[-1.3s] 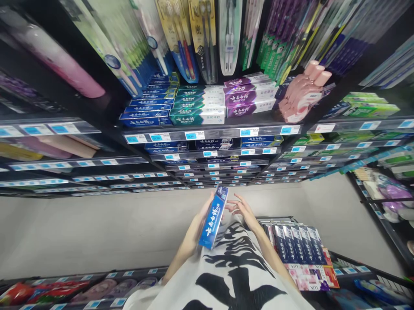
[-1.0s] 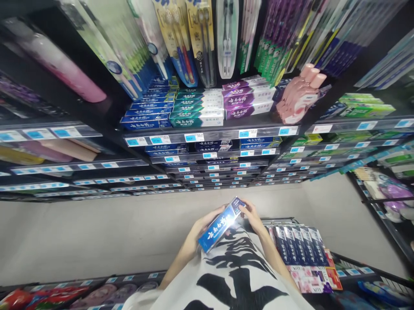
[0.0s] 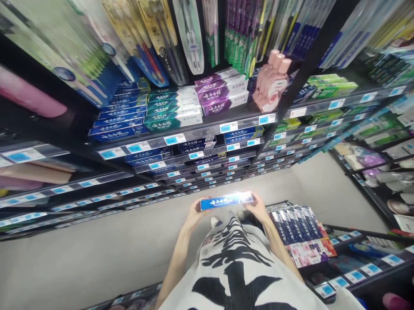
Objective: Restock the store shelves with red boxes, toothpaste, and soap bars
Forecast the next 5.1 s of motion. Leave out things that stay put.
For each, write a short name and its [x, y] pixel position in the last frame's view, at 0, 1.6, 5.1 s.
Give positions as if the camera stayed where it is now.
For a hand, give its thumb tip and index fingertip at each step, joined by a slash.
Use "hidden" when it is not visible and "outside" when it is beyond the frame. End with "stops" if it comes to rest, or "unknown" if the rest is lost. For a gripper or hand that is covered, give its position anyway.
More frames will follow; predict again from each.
left hand: [212, 210]/[209, 200] [202, 206]/[203, 199] [194, 251]/[200, 244]
right hand: [243, 203]/[243, 194] [236, 204]/[237, 202] unknown

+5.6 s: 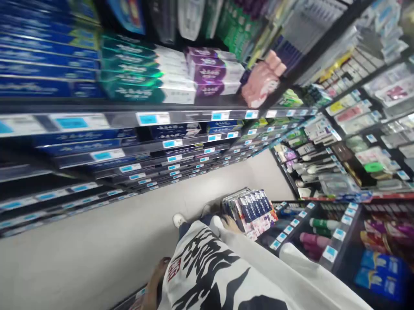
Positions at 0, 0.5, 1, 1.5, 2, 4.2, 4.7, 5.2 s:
navy and white toothpaste box: [246, 209] [246, 209] [246, 210] [243, 208] hidden [230, 191] [232, 190] [221, 193]

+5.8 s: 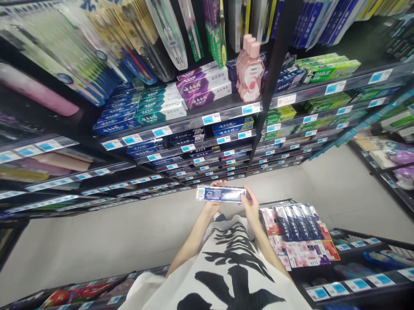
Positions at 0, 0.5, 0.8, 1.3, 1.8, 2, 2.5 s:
navy and white toothpaste box: [221, 195] [234, 198] [238, 199] [231, 208] [232, 216] [237, 213] [217, 148]
left hand: [224, 200]/[217, 184] [228, 207]/[234, 192] [232, 206]/[236, 192] [218, 212]/[227, 200] [201, 153]/[196, 142] [197, 132]/[189, 126] [197, 134]/[192, 131]
right hand: [241, 194]/[242, 186] [246, 193]/[232, 194] [243, 197]/[240, 194] [239, 214]/[238, 203] [239, 219]/[237, 212] [243, 218]/[241, 210] [223, 158]/[227, 152]

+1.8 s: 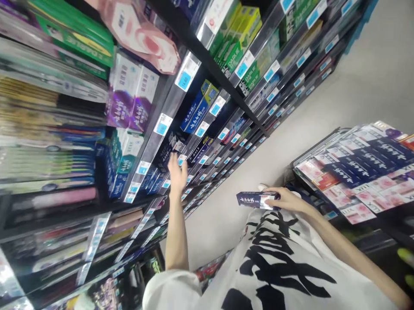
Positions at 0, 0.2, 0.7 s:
navy and white toothpaste box: [257, 201] [260, 196] [190, 149]
left hand: [186, 161]/[177, 153] [173, 143]/[164, 141] [176, 143]/[172, 142]
right hand: [266, 201]/[262, 193] [269, 199]/[264, 189] [199, 157]/[204, 145]

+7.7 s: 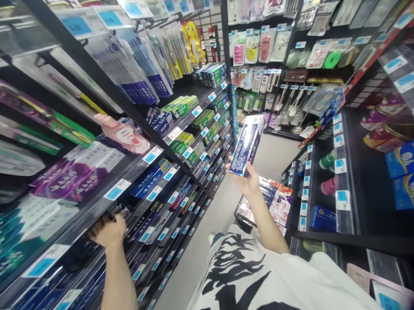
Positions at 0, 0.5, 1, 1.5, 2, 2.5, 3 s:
navy and white toothpaste box: [246, 146] [221, 162] [205, 160] [213, 161] [222, 158] [200, 205] [187, 234]
right hand: [246, 160]/[232, 156] [239, 165]/[214, 173] [215, 182]/[223, 162] [223, 174]/[236, 161] [227, 166]/[219, 167] [191, 218]/[193, 208] [198, 232]/[193, 223]

